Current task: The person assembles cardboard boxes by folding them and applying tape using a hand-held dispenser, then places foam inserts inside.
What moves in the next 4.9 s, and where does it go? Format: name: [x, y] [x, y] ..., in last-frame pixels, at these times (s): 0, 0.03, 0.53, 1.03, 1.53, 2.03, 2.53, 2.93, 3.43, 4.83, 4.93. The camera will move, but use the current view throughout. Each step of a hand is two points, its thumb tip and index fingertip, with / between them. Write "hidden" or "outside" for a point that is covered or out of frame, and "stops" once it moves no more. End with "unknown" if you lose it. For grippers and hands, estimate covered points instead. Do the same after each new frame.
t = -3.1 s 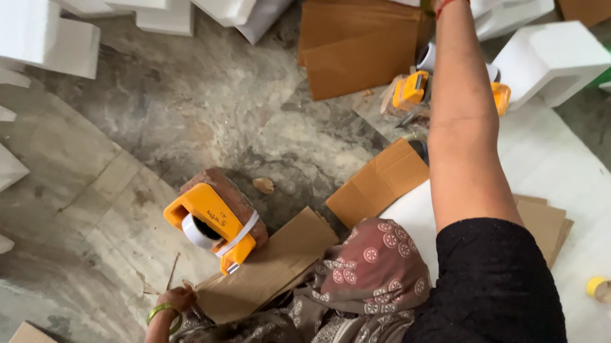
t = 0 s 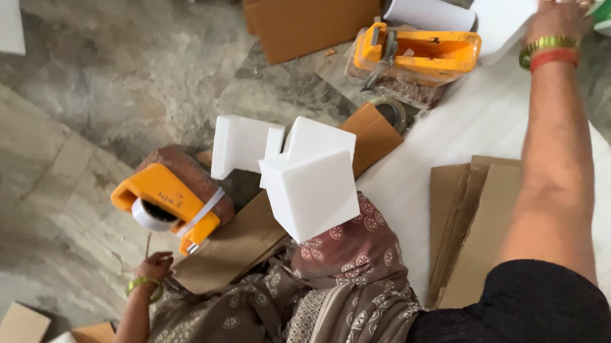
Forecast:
white U-shaped foam insert: [246, 148] [246, 148] [246, 148] [246, 148] [246, 148] [262, 193] [248, 208] [233, 215] [223, 215] [219, 217] [219, 221]
white U-shaped foam insert: [310, 181] [310, 181] [310, 181] [267, 174] [294, 151] [249, 186] stops
white U-shaped foam insert: [506, 23] [509, 23] [461, 86] [291, 127] [321, 113] [295, 126] stops
left hand: [177, 253]/[176, 247] [176, 253]/[175, 247] [163, 258]/[158, 253] [204, 270]/[203, 252] [227, 303]/[233, 284] [203, 251]/[205, 243] [206, 246]/[186, 238] [209, 250]/[198, 236] [223, 231]/[205, 218] [217, 233]/[199, 216] [218, 235]/[206, 219]
right hand: [539, 16]/outside [539, 16]/outside [455, 88]/[458, 64] [310, 153]/[312, 143] [301, 174]/[298, 126] [282, 183]/[282, 153] [275, 199]/[281, 172] [255, 208]/[263, 183] [278, 152]/[277, 151] [246, 189]/[235, 176] [243, 188]/[233, 180]

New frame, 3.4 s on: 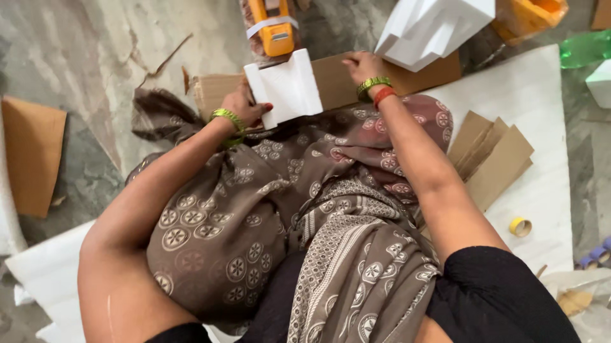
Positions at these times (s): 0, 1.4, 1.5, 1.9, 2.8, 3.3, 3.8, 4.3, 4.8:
white U-shaped foam insert: [284, 89] [283, 87] [284, 91] [284, 92] [293, 94] [295, 95] [295, 94] [297, 93] [270, 110]
white U-shaped foam insert: [456, 14] [456, 14] [456, 14] [456, 14] [457, 24] hidden hidden hidden outside
creased brown cardboard sheet: [423, 74] [423, 74] [423, 74] [423, 74] [423, 74] [414, 69] [420, 66] [452, 27] [302, 94]
left hand: [270, 106]/[248, 86] [268, 103]/[248, 79] [270, 105]/[253, 86] [258, 91]/[259, 61] [286, 136]/[285, 64] [286, 138]/[287, 69] [285, 138]/[287, 70] [290, 133]/[287, 63] [284, 123]/[280, 69]
right hand: [346, 65]/[344, 63] [323, 74]/[318, 56] [320, 72]/[315, 58] [317, 109]/[311, 93] [398, 71]/[409, 51] [407, 69]/[399, 51] [414, 62]/[407, 53] [447, 32]/[460, 20] [305, 96]/[315, 88]

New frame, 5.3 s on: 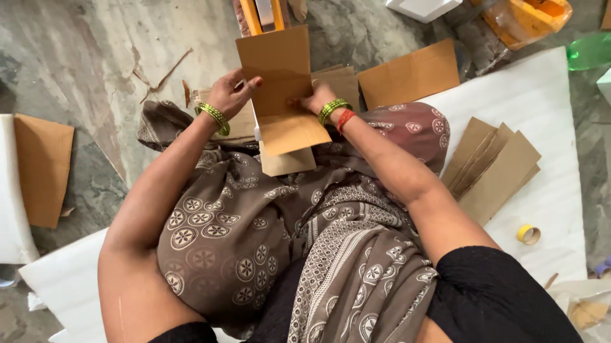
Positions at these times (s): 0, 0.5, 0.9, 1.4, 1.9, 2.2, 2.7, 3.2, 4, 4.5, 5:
white U-shaped foam insert: [258, 129] [285, 104] [281, 103] [277, 100] [279, 102] [278, 101] [276, 102] [283, 107] [276, 105] [281, 110] [284, 107]
creased brown cardboard sheet: [283, 97] [283, 103] [278, 101] [273, 100] [270, 100] [266, 105] [263, 110] [272, 110] [266, 109] [273, 112] [274, 105]
left hand: [259, 85]/[257, 74] [269, 81]/[271, 68] [268, 83]/[265, 63] [265, 82]/[261, 65] [270, 93]/[261, 68] [255, 85]/[262, 68] [258, 86]/[270, 65] [263, 93]/[271, 72] [257, 91]/[270, 71] [260, 96]/[277, 77] [266, 96]/[278, 73]
right hand: [293, 99]/[300, 93] [285, 110]/[287, 99] [292, 96]/[302, 90] [308, 71]/[307, 52] [304, 78]/[289, 61] [291, 101]/[284, 75] [289, 115]/[283, 101] [278, 37]/[286, 42] [295, 108]/[302, 93] [302, 83]/[305, 74] [280, 53]/[286, 61]

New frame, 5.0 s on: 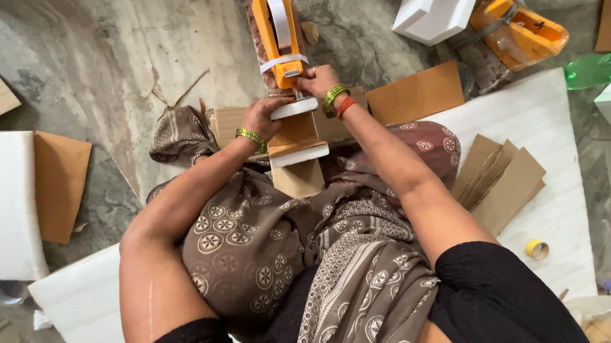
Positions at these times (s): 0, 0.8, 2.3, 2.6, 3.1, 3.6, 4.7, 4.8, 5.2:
white U-shaped foam insert: [296, 131] [303, 135] [304, 140] [303, 144] [304, 143] [301, 145] [307, 125] [307, 129] [294, 130]
creased brown cardboard sheet: [294, 132] [302, 135] [303, 140] [302, 145] [303, 144] [300, 145] [307, 126] [306, 131] [293, 131]
left hand: [278, 121]/[291, 100] [287, 122]/[287, 102] [290, 128]/[284, 111] [288, 131]/[288, 113] [290, 128]/[285, 115] [288, 129]/[274, 105] [308, 130]/[274, 97] [292, 136]/[269, 100] [276, 115]/[289, 96]
right hand: [292, 82]/[296, 88] [284, 62]/[291, 70] [290, 84]/[296, 83] [287, 98]/[291, 103] [280, 89]/[284, 96] [280, 112]/[286, 96] [319, 125]/[343, 121] [323, 126]/[345, 125] [313, 68]/[313, 65]

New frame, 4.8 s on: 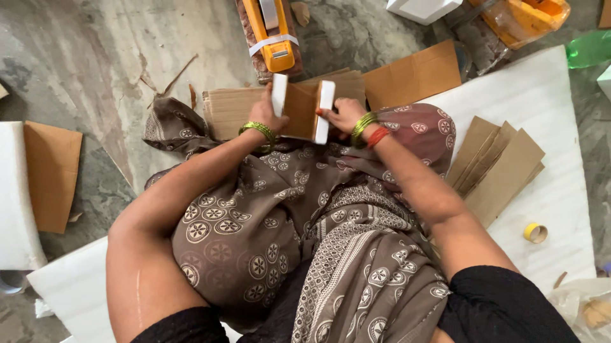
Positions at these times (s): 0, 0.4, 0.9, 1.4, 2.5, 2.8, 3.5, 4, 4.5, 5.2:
white U-shaped foam insert: [302, 110] [288, 110] [281, 115] [279, 111] [287, 132] [290, 128] [291, 111] [295, 114] [296, 117] [302, 122]
creased brown cardboard sheet: [301, 111] [287, 111] [281, 117] [277, 113] [287, 133] [290, 130] [291, 113] [295, 115] [285, 120] [301, 123]
left hand: [287, 117]/[263, 80] [270, 95]/[282, 75] [265, 98]/[278, 80] [272, 94]/[279, 76] [272, 115]/[284, 95] [270, 115]/[284, 94] [270, 103]/[272, 82] [274, 101]/[271, 80] [276, 108]/[279, 86] [282, 110]/[278, 93]
right hand: [318, 106]/[340, 106] [306, 46]/[306, 43] [284, 53]/[290, 55] [298, 111]/[298, 110] [283, 68]/[285, 74] [282, 67]/[285, 74] [297, 49]/[298, 49] [285, 82]/[285, 87] [282, 116]/[284, 112] [280, 76]/[286, 74]

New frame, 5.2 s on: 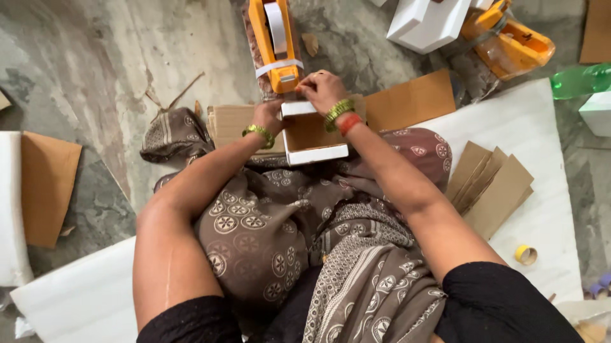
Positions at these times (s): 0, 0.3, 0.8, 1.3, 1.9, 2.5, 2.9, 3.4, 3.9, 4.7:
white U-shaped foam insert: [312, 132] [309, 139] [311, 140] [308, 136] [312, 135] [304, 113] [300, 111] [298, 109] [301, 109] [302, 106]
creased brown cardboard sheet: [311, 133] [309, 140] [310, 141] [307, 137] [310, 137] [303, 125] [300, 123] [298, 115] [298, 111] [303, 115]
left hand: [293, 120]/[290, 103] [292, 124]/[291, 108] [291, 127]/[287, 109] [289, 123]/[277, 106] [288, 122]/[282, 106] [283, 114]/[283, 99] [286, 107]/[282, 86] [283, 105]/[282, 85] [283, 106]/[284, 86] [284, 109]/[283, 89]
right hand: [295, 87]/[301, 86] [295, 93]/[295, 96] [287, 85]/[291, 91] [281, 104]/[292, 97] [314, 123]/[304, 99] [299, 57]/[297, 59] [295, 68]/[293, 71] [303, 123]/[306, 108] [302, 128]/[298, 120] [297, 143]/[296, 133]

